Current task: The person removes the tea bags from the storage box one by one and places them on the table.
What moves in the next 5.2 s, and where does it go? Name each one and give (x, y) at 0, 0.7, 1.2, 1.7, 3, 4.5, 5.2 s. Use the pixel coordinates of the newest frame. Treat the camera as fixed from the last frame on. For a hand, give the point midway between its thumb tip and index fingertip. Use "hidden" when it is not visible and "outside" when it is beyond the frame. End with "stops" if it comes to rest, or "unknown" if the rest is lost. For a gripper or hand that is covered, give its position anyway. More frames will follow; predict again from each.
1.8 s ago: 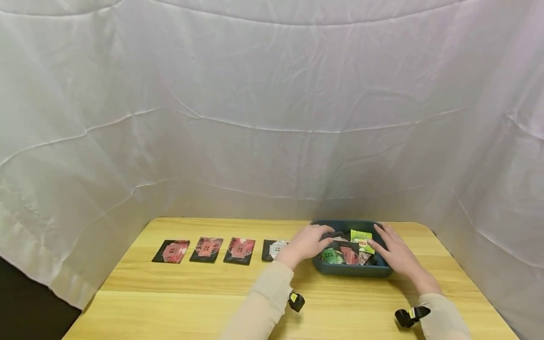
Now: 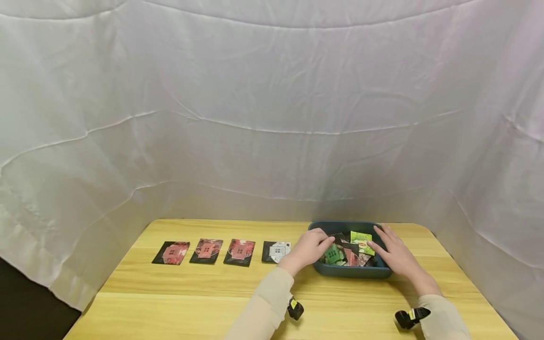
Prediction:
green and black tea bag: (333, 254) (321, 244) (290, 237) (250, 245) (159, 288) stops
left hand: (333, 244) (314, 235) (284, 232) (244, 240) (150, 279) (207, 235) (281, 228)

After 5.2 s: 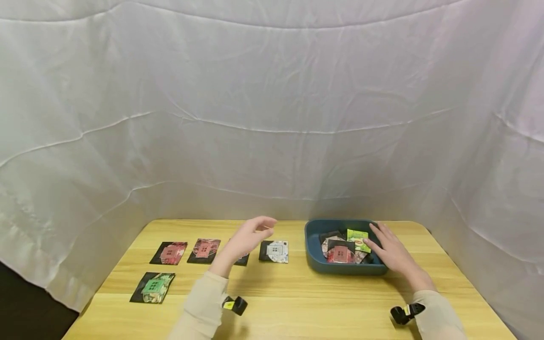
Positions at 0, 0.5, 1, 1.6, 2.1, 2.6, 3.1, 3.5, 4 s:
left hand: (277, 227) (326, 235) (345, 240) (344, 244) (344, 244) (344, 240) (340, 243) (330, 236) unknown

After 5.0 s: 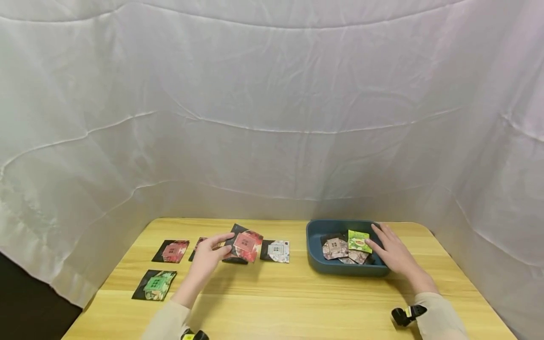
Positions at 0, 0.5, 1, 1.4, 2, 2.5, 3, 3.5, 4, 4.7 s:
red and black tea bag: (245, 244) (218, 264) (202, 282) (197, 285) (198, 285) (193, 285) stops
left hand: (234, 239) (207, 259) (192, 275) (192, 284) (190, 283) (205, 260) (253, 244) (302, 245) (336, 249) (351, 261)

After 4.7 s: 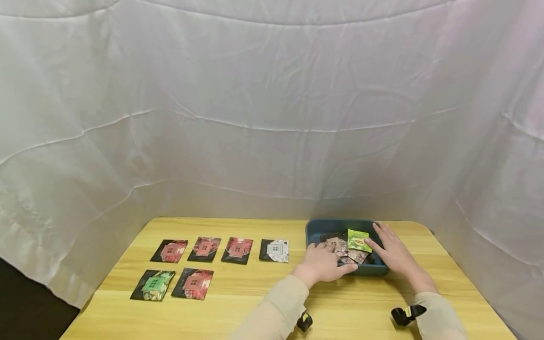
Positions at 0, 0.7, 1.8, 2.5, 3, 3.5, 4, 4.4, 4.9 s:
beige and black tea bag: (336, 245) (333, 240) (316, 240) (264, 259) (237, 273) (232, 281) stops
left hand: (350, 260) (347, 252) (310, 239) (257, 254) (229, 273) (227, 281) (229, 284) (236, 269) unknown

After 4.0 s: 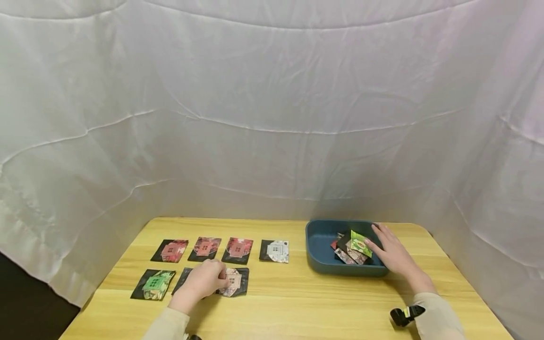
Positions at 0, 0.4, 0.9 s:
left hand: (229, 284) (236, 269) unknown

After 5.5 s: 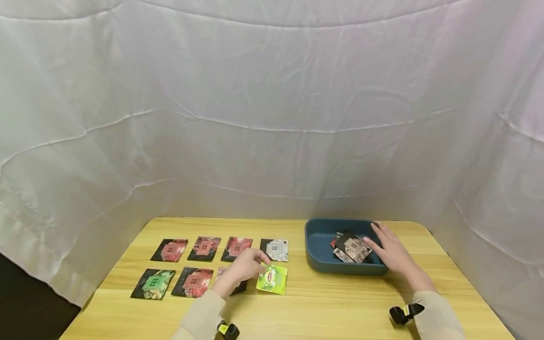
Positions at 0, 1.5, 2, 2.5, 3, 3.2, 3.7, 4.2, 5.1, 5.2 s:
beige and black tea bag: (353, 246) (353, 246) (353, 246) (352, 247) (352, 246) (352, 247) (352, 245) (343, 243) (321, 236) (319, 235)
left hand: (270, 268) (299, 251) (334, 241) (346, 238) (346, 238) (346, 238) (345, 238) (335, 235) (309, 224) (305, 224)

